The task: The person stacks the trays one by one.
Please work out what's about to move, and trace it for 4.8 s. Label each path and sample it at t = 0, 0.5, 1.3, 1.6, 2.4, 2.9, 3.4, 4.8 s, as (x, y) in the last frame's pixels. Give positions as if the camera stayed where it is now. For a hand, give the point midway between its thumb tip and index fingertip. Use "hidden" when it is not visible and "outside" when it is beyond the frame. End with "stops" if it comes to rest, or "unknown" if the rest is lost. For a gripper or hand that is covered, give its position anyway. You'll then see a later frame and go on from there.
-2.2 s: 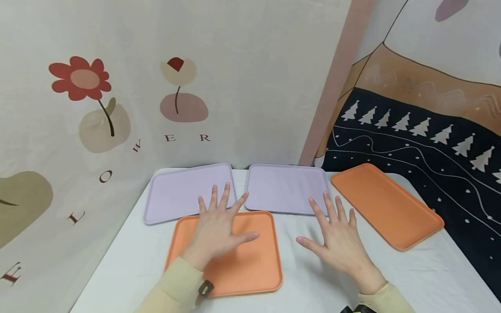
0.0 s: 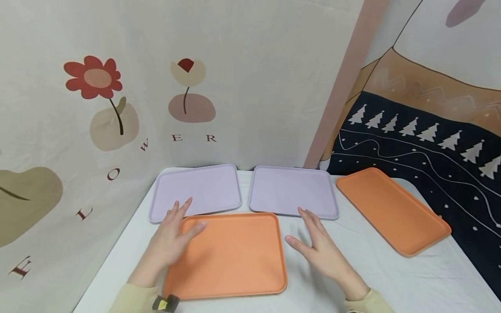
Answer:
left hand: (190, 210) (181, 213) (174, 215) (173, 216) (174, 228) (171, 236) (170, 237) (176, 228)
right hand: (286, 222) (282, 223) (276, 228) (277, 231) (275, 235) (273, 239) (272, 241) (284, 234)

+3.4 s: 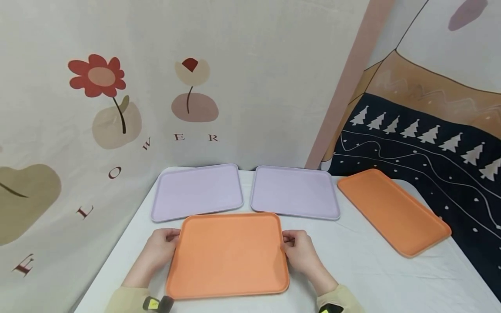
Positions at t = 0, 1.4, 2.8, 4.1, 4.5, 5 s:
orange plastic tray: (230, 255) (238, 248) (268, 239) (285, 239) (290, 240) (292, 241)
left hand: (172, 236) (178, 227) (206, 217) (223, 216) (228, 216) (232, 217)
right hand: (274, 241) (286, 234) (316, 226) (331, 229) (337, 230) (338, 233)

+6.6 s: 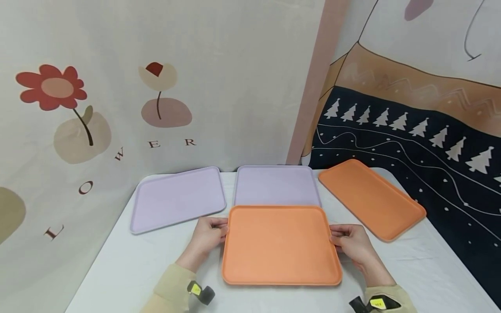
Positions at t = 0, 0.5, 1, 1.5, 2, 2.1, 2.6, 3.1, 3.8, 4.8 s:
left hand: (220, 226) (222, 228) (222, 231) (222, 232) (222, 233) (221, 234) (221, 234) (220, 229) (223, 198) (228, 185)
right hand: (324, 233) (326, 235) (327, 239) (325, 241) (325, 242) (325, 242) (325, 242) (327, 237) (324, 206) (312, 191)

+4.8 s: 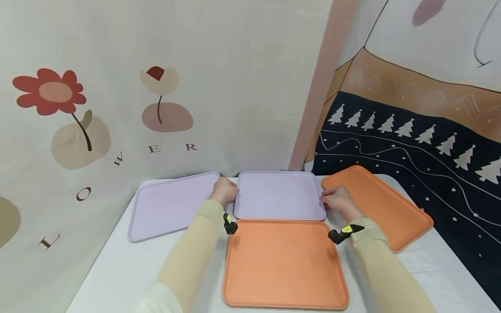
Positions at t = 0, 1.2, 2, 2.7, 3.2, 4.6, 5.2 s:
lavender plastic tray: (279, 195) (280, 196) (281, 193) (282, 190) (280, 187) (286, 183) (285, 185)
left hand: (229, 190) (229, 193) (230, 187) (229, 186) (228, 183) (227, 177) (224, 179)
right hand: (315, 198) (317, 198) (318, 195) (320, 193) (319, 189) (328, 182) (331, 186)

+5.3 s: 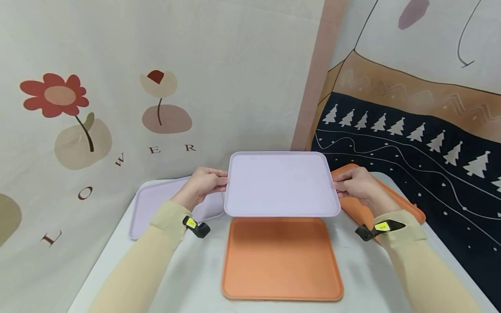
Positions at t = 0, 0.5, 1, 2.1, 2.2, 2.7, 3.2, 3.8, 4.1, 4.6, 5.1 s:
lavender plastic tray: (281, 183) (282, 187) (282, 193) (282, 207) (283, 209) (283, 216) (284, 229) (282, 238) (282, 244) (282, 251) (282, 254)
left hand: (222, 179) (222, 182) (220, 188) (219, 202) (219, 205) (218, 209) (219, 221) (218, 231) (218, 238) (219, 245) (219, 248)
right hand: (326, 184) (329, 187) (330, 191) (332, 207) (332, 209) (333, 217) (333, 230) (333, 239) (332, 246) (331, 252) (330, 257)

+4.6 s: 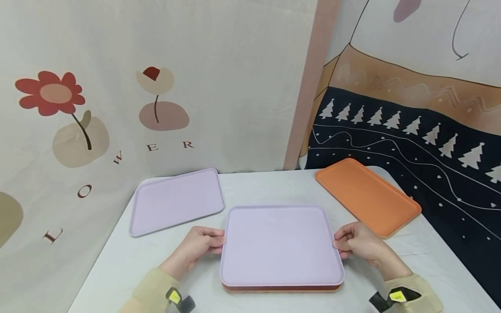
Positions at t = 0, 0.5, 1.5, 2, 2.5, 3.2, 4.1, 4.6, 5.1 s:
left hand: (218, 240) (218, 243) (220, 245) (218, 245) (218, 245) (218, 244) (190, 213) (166, 203) (145, 202)
right hand: (329, 245) (328, 250) (327, 253) (326, 252) (326, 252) (326, 251) (322, 219) (307, 199) (279, 189)

